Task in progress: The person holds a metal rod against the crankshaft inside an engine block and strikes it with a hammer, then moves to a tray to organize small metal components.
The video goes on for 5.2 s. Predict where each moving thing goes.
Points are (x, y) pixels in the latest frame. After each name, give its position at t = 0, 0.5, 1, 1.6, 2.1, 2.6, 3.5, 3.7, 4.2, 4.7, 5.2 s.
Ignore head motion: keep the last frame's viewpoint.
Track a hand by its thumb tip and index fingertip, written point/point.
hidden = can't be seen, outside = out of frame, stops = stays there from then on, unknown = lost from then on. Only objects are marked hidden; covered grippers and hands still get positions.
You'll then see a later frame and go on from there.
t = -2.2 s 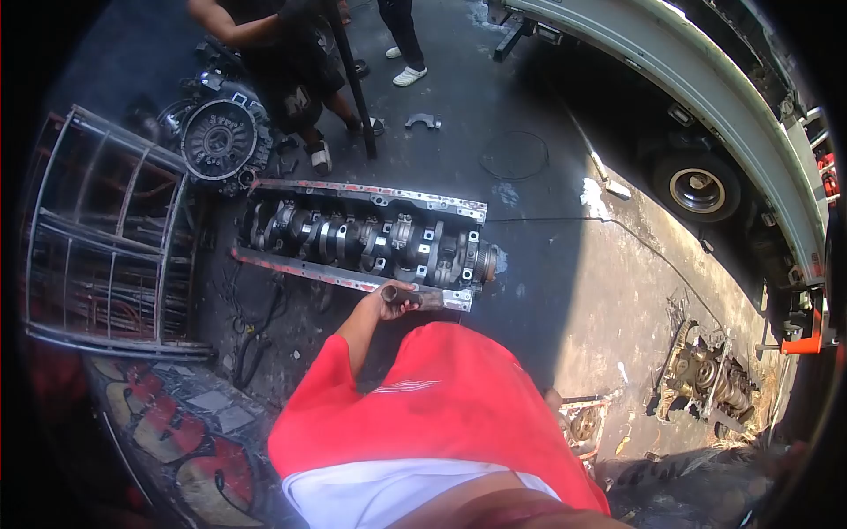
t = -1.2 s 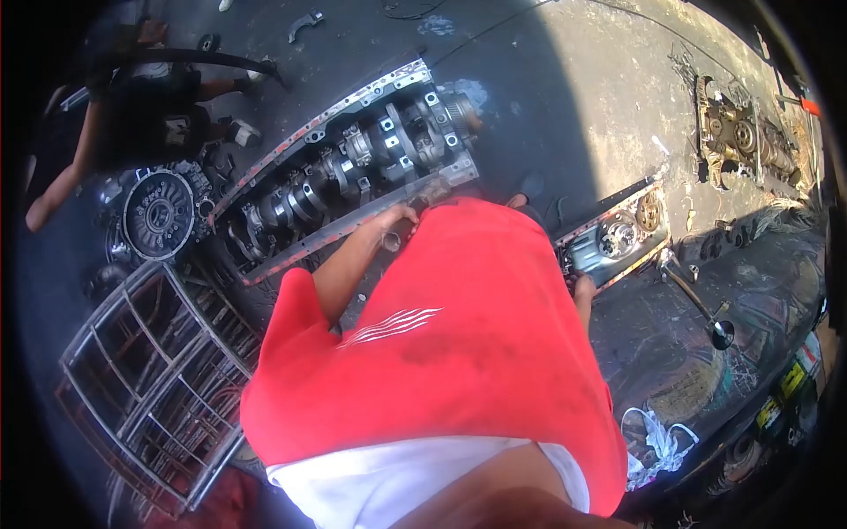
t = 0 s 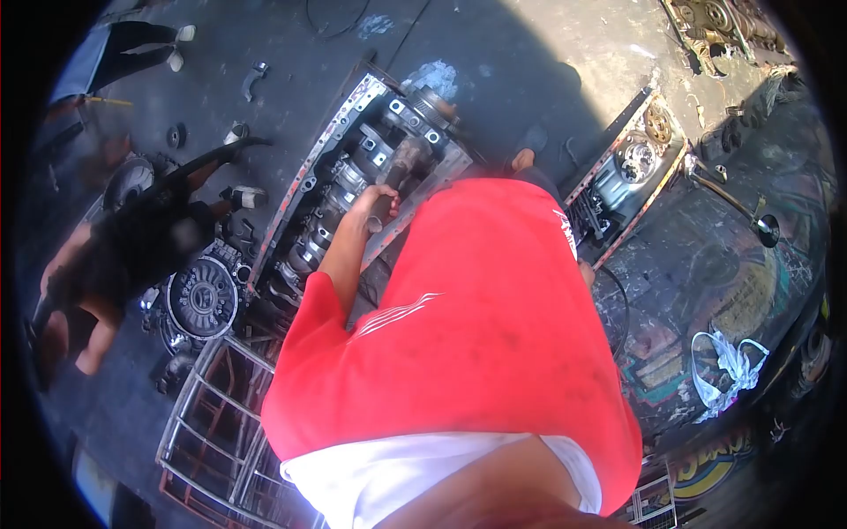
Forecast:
short sledgehammer with metal pipe handle: (396, 176) (405, 172) (389, 185) (402, 161) (407, 180) (406, 179) (404, 181) (402, 195) (413, 169) (400, 191) (400, 165)
left hand: (394, 191)/(392, 194) (407, 179)/(404, 181) (386, 200)/(386, 203) (402, 173)/(400, 176) (407, 184)/(406, 188) (402, 197)/(401, 200) (396, 200)/(396, 203) (398, 205)/(398, 210) (409, 180)/(407, 184) (394, 198)/(393, 204) (395, 178)/(395, 181)
right hand: (576, 261)/(576, 261) (586, 265)/(585, 265) (590, 244)/(589, 243) (576, 271)/(574, 272) (594, 255)/(594, 256) (588, 245)/(588, 243) (587, 239)/(586, 238) (599, 239)/(599, 237) (561, 306)/(557, 303) (592, 269)/(590, 268) (572, 288)/(571, 286)

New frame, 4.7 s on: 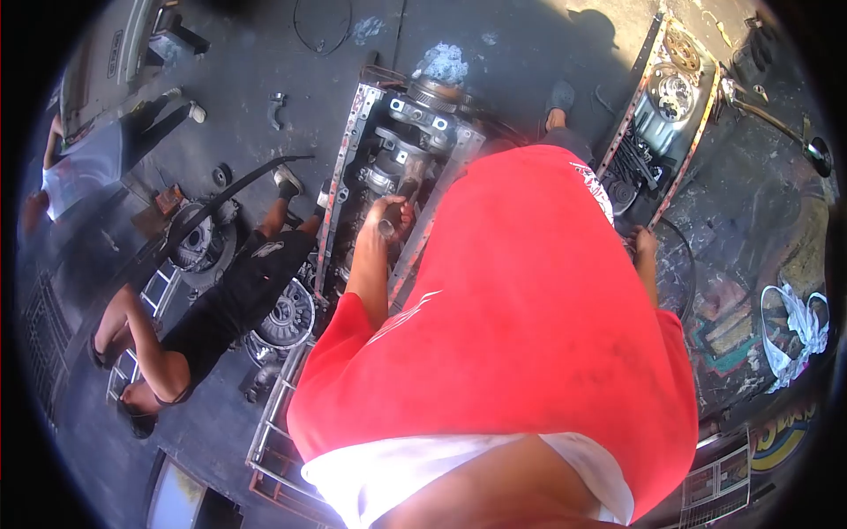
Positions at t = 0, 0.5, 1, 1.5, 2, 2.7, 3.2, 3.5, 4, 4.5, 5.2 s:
short sledgehammer with metal pipe handle: (406, 189) (399, 166) (414, 180) (411, 167) (424, 189) (428, 193) (436, 160) (427, 167) (480, 82) (513, 44) (466, 86)
left hand: (402, 198)/(403, 203) (397, 179)/(400, 181) (407, 185)/(412, 192) (409, 182)/(411, 183) (419, 196)/(421, 201) (424, 206)/(426, 211) (437, 163)/(438, 172) (426, 180)/(429, 185) (506, 96)/(473, 94) (469, 247)/(470, 253) (458, 278)/(463, 276)
right hand: (636, 227)/(634, 227) (620, 251)/(619, 249) (627, 242)/(627, 242) (623, 236)/(623, 237) (630, 251)/(629, 251) (635, 221)/(633, 219) (611, 259)/(608, 259) (623, 198)/(623, 198) (470, 79)/(473, 88) (503, 50)/(504, 52) (459, 90)/(464, 92)

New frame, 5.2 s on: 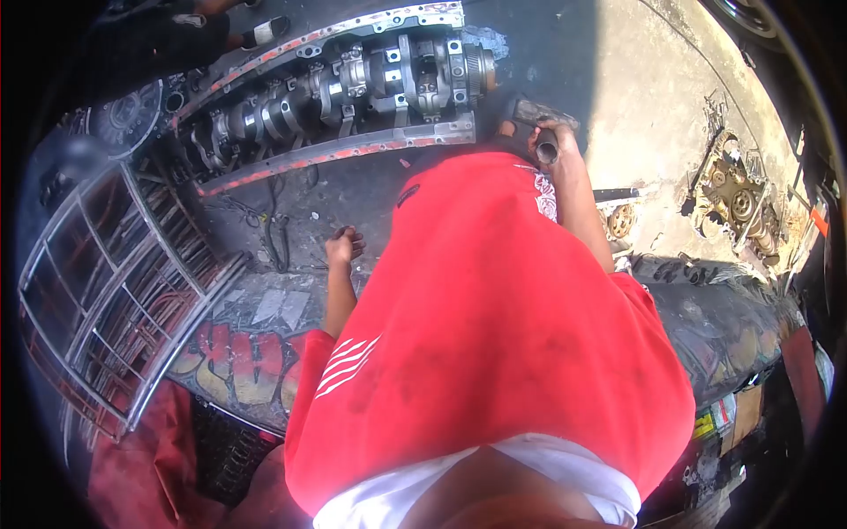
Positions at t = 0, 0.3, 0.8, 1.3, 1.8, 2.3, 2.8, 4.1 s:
short sledgehammer with metal pipe handle: (547, 127) (530, 127) (548, 105) (518, 105) (532, 116) (553, 113) (495, 99) (543, 57)
left hand: (352, 229)/(353, 228) (371, 243)/(371, 243) (363, 241)/(365, 240) (360, 236)/(364, 235) (366, 241)/(367, 240) (367, 237)/(368, 236) (366, 246)/(368, 245) (371, 261)/(374, 261)
right hand: (539, 122)/(539, 126) (521, 123)/(522, 126) (541, 103)/(542, 107) (513, 104)/(514, 107) (517, 115)/(517, 116) (546, 106)/(546, 109) (486, 95)/(486, 98) (534, 58)/(534, 60)

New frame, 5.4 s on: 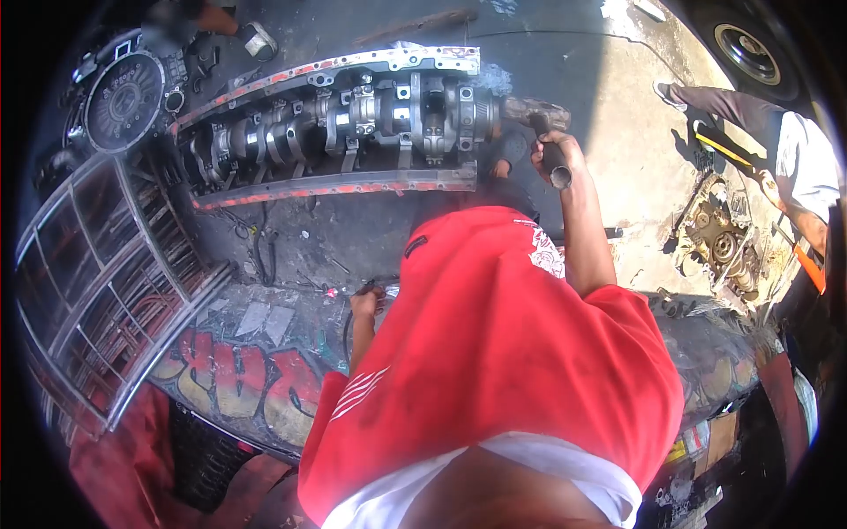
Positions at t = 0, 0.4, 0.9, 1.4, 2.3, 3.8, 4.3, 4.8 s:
short sledgehammer with metal pipe handle: (543, 131) (549, 128) (507, 144) (369, 137) (410, 90) (417, 129) (388, 128) (400, 121)
left hand: (379, 287)/(378, 284) (376, 297)/(375, 294) (386, 279)/(383, 276) (376, 289)/(375, 285) (358, 284)/(356, 282) (364, 285)/(357, 281) (361, 286)/(365, 284) (362, 293)/(362, 291)
right hand: (541, 134)/(541, 135) (533, 128)/(531, 129) (500, 160)/(501, 162) (389, 156)/(388, 158) (422, 106)/(421, 108) (426, 152)/(418, 153) (386, 141)/(384, 145) (375, 138)/(379, 141)

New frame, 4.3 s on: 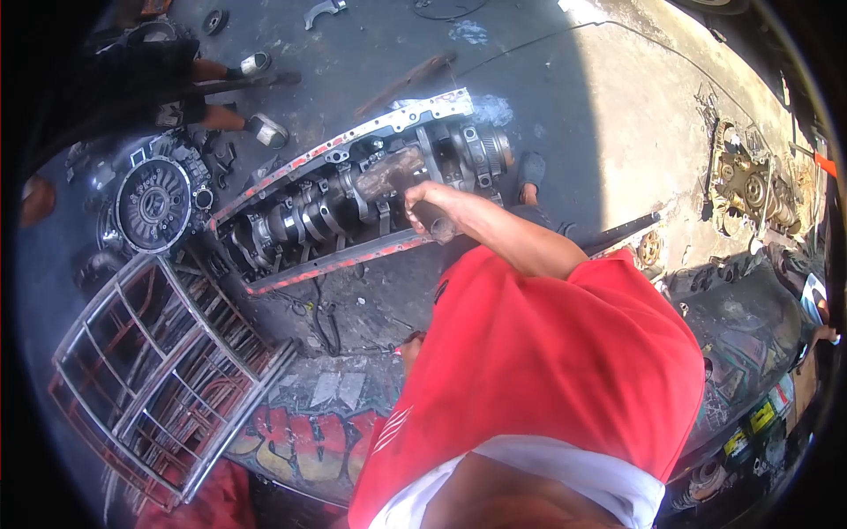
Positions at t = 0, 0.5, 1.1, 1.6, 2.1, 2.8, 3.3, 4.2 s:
short sledgehammer with metal pipe handle: (406, 189) (416, 179) (431, 176) (450, 168) (508, 162) (537, 131) (561, 121) (543, 116)
left hand: (423, 335)/(426, 334) (425, 342)/(424, 340) (429, 338)/(424, 335) (430, 324)/(422, 320) (425, 321)/(418, 316) (441, 335)/(434, 331) (454, 344)/(448, 339) (479, 347)/(470, 343)
right hand: (408, 201)/(408, 205) (399, 199)/(403, 201) (419, 199)/(420, 198) (460, 179)/(459, 183) (521, 181)/(513, 182) (534, 149)/(532, 153) (551, 137)/(550, 140) (553, 125)/(550, 129)

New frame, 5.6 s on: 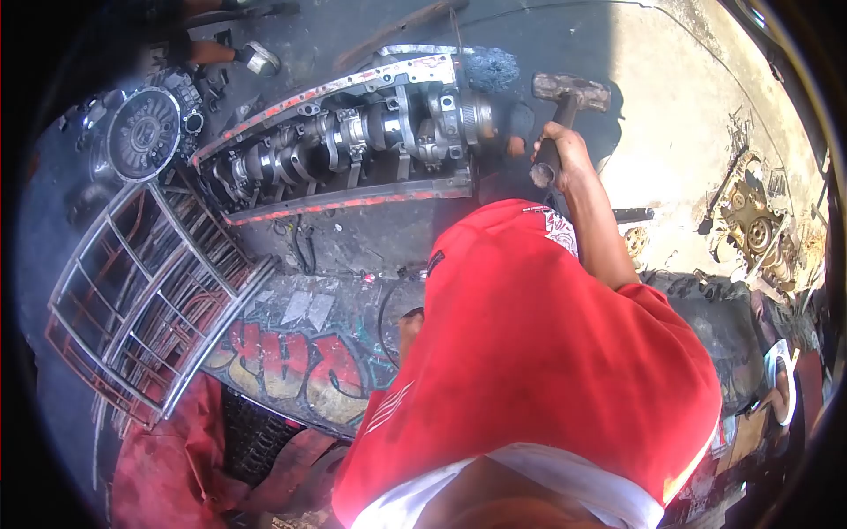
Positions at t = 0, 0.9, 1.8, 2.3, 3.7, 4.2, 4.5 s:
short sledgehammer with metal pipe handle: (564, 114) (613, 145) (493, 199) (535, 204) (443, 274) stops
left hand: (424, 314)/(423, 311) (420, 301)/(414, 294) (382, 298)/(381, 291) (375, 294)/(371, 285) (417, 296)/(422, 259) (430, 243)/(433, 228) (438, 273)/(435, 262)
right hand: (544, 126)/(541, 132) (604, 163)/(602, 167) (476, 204)/(475, 205) (513, 206)/(512, 208) (389, 268)/(388, 270) (417, 323)/(415, 319) (501, 341)/(505, 335)

